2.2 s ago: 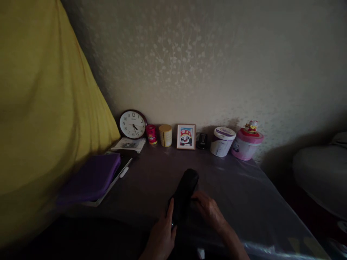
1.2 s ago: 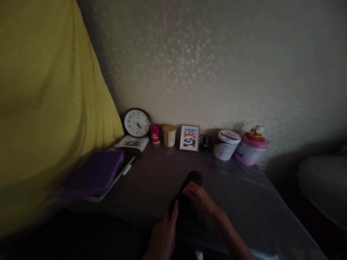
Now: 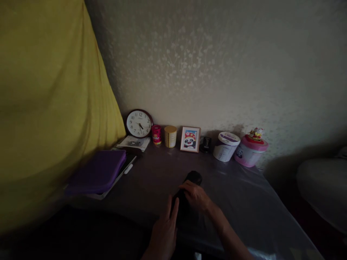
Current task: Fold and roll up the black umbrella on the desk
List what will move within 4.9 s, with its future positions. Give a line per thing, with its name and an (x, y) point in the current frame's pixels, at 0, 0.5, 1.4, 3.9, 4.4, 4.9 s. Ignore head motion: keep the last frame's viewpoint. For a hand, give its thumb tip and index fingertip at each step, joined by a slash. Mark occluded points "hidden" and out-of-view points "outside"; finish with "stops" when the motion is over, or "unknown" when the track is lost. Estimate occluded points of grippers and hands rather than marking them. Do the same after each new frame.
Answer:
black folding umbrella: (185, 199) (188, 196) (183, 196) hidden (192, 194) (195, 198)
left hand: (168, 227)/(177, 200) (169, 225)/(177, 200) (169, 216)/(165, 191) unknown
right hand: (187, 192)/(178, 189) (213, 196)/(209, 193) (219, 202)/(215, 201) unknown

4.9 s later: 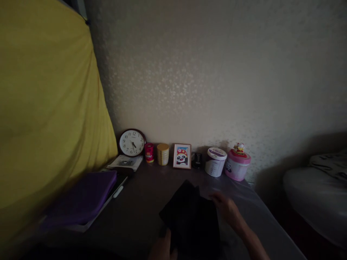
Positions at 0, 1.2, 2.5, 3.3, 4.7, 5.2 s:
left hand: (176, 251)/(171, 227) (173, 247)/(173, 227) (170, 252)/(176, 226) (175, 254)/(172, 223) (178, 249)/(176, 227) (182, 248)/(183, 229)
right hand: (212, 198)/(208, 198) (181, 194)/(178, 196) (181, 214)/(177, 205) (206, 189)/(205, 185) (181, 202)/(183, 192) (177, 203)/(178, 197)

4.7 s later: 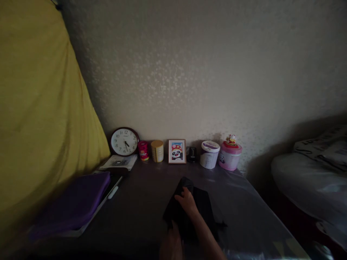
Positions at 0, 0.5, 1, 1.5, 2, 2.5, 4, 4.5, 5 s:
left hand: (177, 240)/(174, 219) (180, 238)/(181, 220) (175, 231)/(180, 215) (174, 238)/(177, 212) (174, 240)/(178, 212) (176, 236)/(177, 211) (175, 235)/(177, 219) (182, 231)/(182, 217) (180, 227)/(182, 210)
right hand: (177, 195)/(179, 186) (174, 197)/(175, 191) (172, 204)/(170, 209) (179, 191)/(175, 194) (182, 182)/(179, 183) (209, 195)/(208, 194) (178, 192)/(180, 184) (176, 191)/(174, 198) (181, 201)/(175, 200)

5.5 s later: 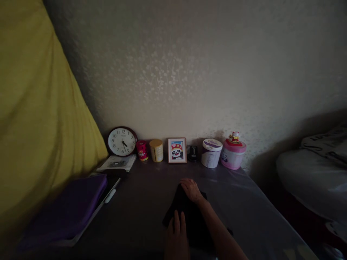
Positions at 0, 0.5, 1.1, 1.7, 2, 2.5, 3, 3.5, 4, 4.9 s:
left hand: (179, 238)/(182, 214) (179, 237)/(182, 215) (178, 250)/(178, 217) (176, 249)/(175, 215) (176, 247)/(174, 215) (175, 240)/(170, 212) (177, 247)/(173, 214) (176, 251)/(175, 216) (175, 254)/(176, 224) (177, 237)/(182, 218)
right hand: (183, 184)/(179, 183) (188, 190)/(184, 185) (209, 204)/(206, 204) (209, 200)/(207, 201) (204, 204)/(200, 199) (211, 202)/(209, 202) (205, 195)/(203, 199) (199, 188)/(197, 188) (180, 188)/(184, 181) (180, 204)/(176, 206)

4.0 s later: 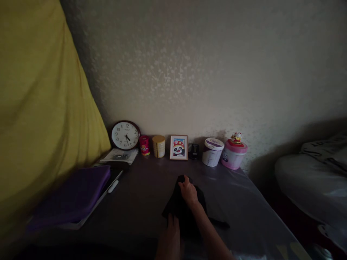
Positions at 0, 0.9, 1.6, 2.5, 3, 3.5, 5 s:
black folding umbrella: (185, 207) (185, 205) (185, 205) (197, 201) (189, 209) (191, 211) (189, 208)
left hand: (174, 243)/(176, 216) (176, 228)/(182, 211) (172, 241)/(175, 209) (176, 225)/(177, 211) (174, 229)/(174, 216) (178, 235)/(173, 208) (178, 237)/(175, 214)
right hand: (181, 183)/(185, 177) (181, 198)/(177, 200) (188, 184)/(185, 180) unknown

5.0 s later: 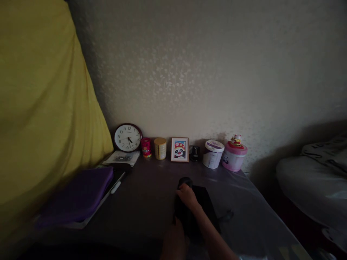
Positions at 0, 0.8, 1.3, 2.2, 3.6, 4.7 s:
left hand: (179, 237)/(176, 215) (179, 230)/(185, 211) (176, 239)/(180, 211) (180, 237)/(178, 210) (176, 236)/(179, 216) (179, 242)/(181, 210)
right hand: (178, 191)/(179, 189) (180, 198)/(176, 200) (182, 183)/(178, 184) (208, 196)/(206, 197) (178, 187)/(180, 185) (180, 198)/(175, 199)

